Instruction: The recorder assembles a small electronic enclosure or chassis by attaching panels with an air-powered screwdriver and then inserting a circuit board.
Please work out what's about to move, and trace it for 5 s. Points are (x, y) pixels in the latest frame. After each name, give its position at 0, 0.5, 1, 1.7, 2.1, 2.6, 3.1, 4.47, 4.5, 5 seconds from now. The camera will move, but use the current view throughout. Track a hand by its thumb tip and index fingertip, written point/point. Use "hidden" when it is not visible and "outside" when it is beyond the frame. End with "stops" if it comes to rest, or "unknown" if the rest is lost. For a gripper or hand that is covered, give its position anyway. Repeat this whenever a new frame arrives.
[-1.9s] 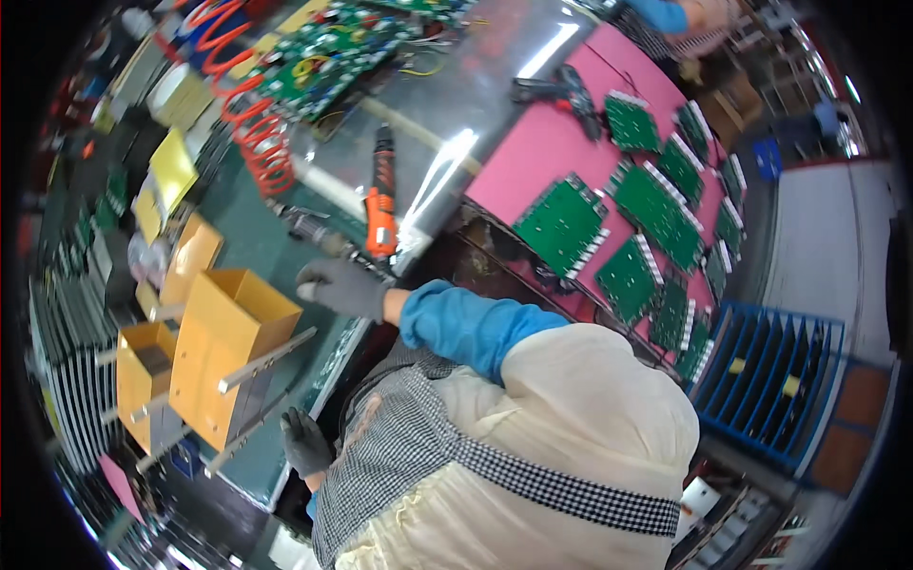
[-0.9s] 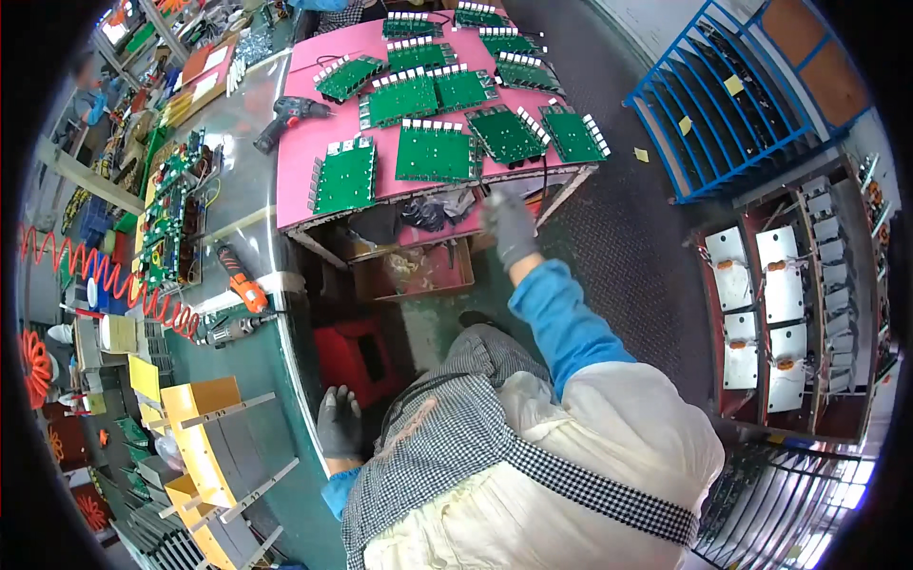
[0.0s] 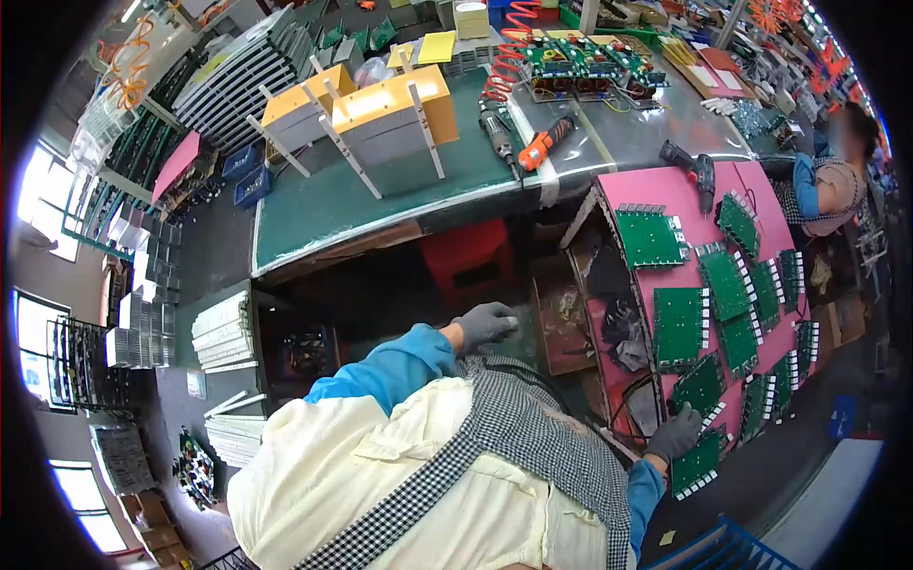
green circuit board with black cable: (699, 388) (714, 400) (734, 414) (550, 167) (474, 171) (478, 174) (424, 179) (349, 215) (346, 216) (323, 241)
left hand: (516, 322)/(516, 317) (507, 325)/(510, 321) (505, 304)/(510, 299) (461, 148)/(470, 132) (421, 142)/(435, 144) (420, 155)/(441, 157) (361, 177)/(376, 177) (308, 243)/(324, 233) (306, 243)/(323, 233) (301, 262)/(315, 252)
right hand: (679, 417)/(688, 405) (709, 424)/(715, 414) (742, 456)/(752, 434) (614, 244)/(622, 220) (538, 215)/(540, 193) (554, 198)/(548, 183) (549, 123)/(544, 112) (433, 224)/(436, 196) (427, 219)/(430, 193) (387, 174)/(391, 153)

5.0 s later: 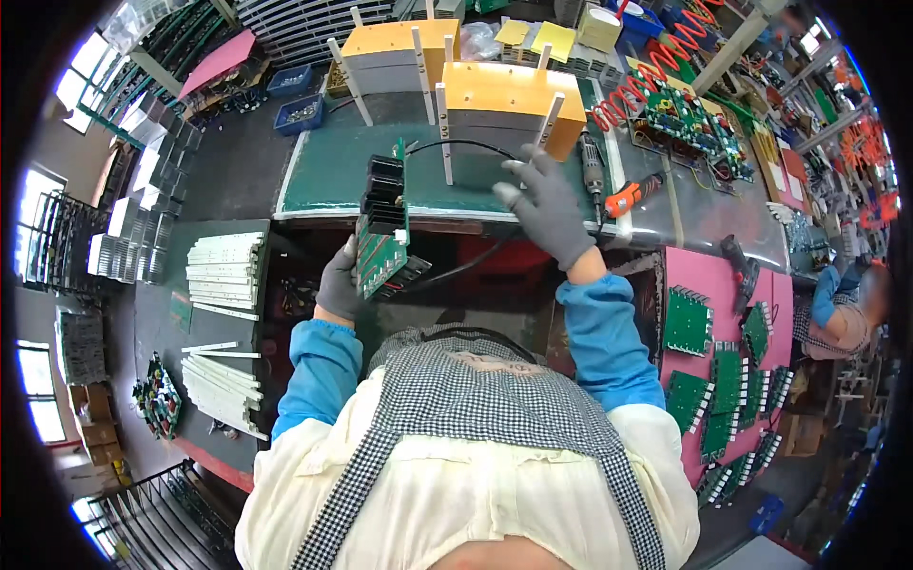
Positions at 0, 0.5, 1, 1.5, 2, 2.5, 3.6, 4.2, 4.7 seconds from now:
green circuit board with black cable: (387, 225) (298, 202) (295, 154) (319, 139) (330, 152) (391, 152) (408, 124) (372, 154) (366, 149)
yellow heatsink chassis with white legs: (509, 114) (509, 114) (509, 114) (504, 112) (517, 109) (544, 108) (536, 117) (494, 115) (508, 152)
left hand: (350, 238)/(369, 230) (334, 241)/(341, 233) (318, 184)/(324, 178) (321, 172)/(328, 169) (332, 181)/(339, 179) (382, 180)/(393, 178) (410, 164)/(415, 163) (390, 198)/(392, 196) (375, 184)/(379, 178)
right hand: (501, 190)/(510, 164) (420, 250)/(414, 234) (439, 188)/(436, 172) (439, 101)/(455, 82) (466, 101)/(472, 94) (554, 97)/(553, 89) (505, 129)/(512, 112) (443, 149)/(452, 127) (539, 181)/(550, 166)

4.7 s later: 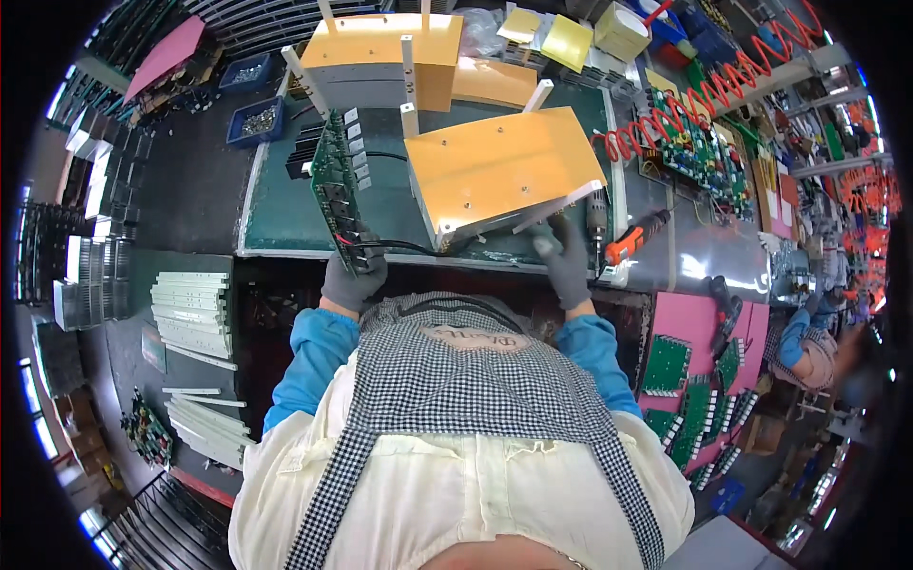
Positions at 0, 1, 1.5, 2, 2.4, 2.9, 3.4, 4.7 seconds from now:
green circuit board with black cable: (337, 188) (340, 203) (344, 206) (359, 197) (368, 183) (387, 160) (411, 147) (419, 183)
yellow heatsink chassis with white legs: (502, 177) (492, 159) (498, 157) (537, 162) (550, 159) (572, 157) (573, 147) (586, 173)
left hand: (350, 232)/(355, 225) (369, 251)/(374, 250) (383, 256)/(384, 258) (385, 243)/(378, 244) (396, 230)/(395, 235) (409, 212)/(412, 214) (411, 203)/(418, 203) (408, 215)/(421, 203)
right hand: (541, 237)/(553, 213) (544, 199)/(554, 180) (545, 204)/(564, 182) (609, 202)/(619, 185) (613, 213)/(631, 195) (606, 218)/(636, 208) (615, 213)/(656, 193) (639, 213)/(678, 194)

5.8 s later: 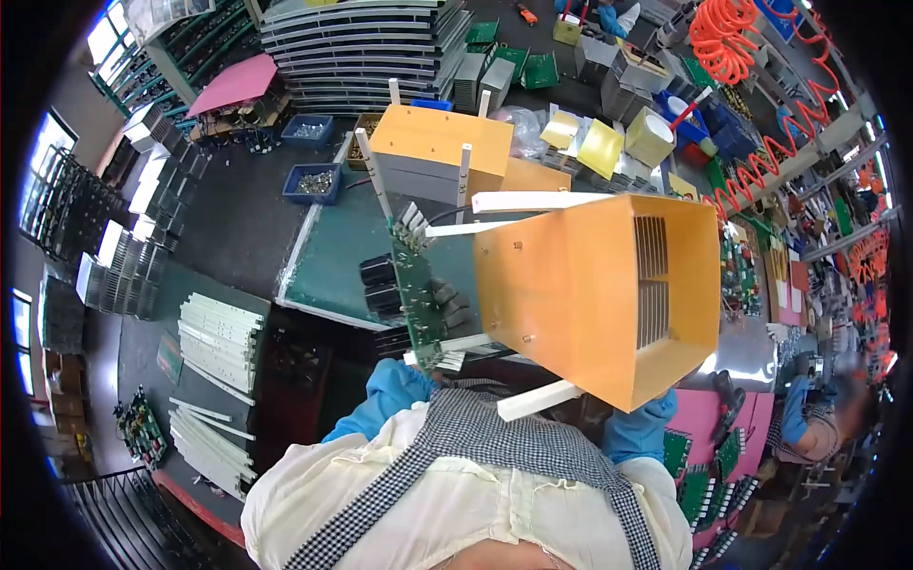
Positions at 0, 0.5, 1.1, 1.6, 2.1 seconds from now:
green circuit board with black cable: (417, 292) (443, 290) (515, 308) (560, 232) (599, 261)
yellow heatsink chassis with white legs: (592, 292) (617, 319) (633, 273) (580, 274) (584, 301)
left hand: (420, 289)/(435, 281) (381, 285)/(417, 267) (425, 289)/(449, 286) (475, 208)/(485, 216) (545, 206)/(550, 218)
right hand: (660, 349)/(678, 336) (667, 361)/(687, 346) (640, 323)/(659, 311) (603, 300)/(605, 298) (591, 333)/(589, 324)

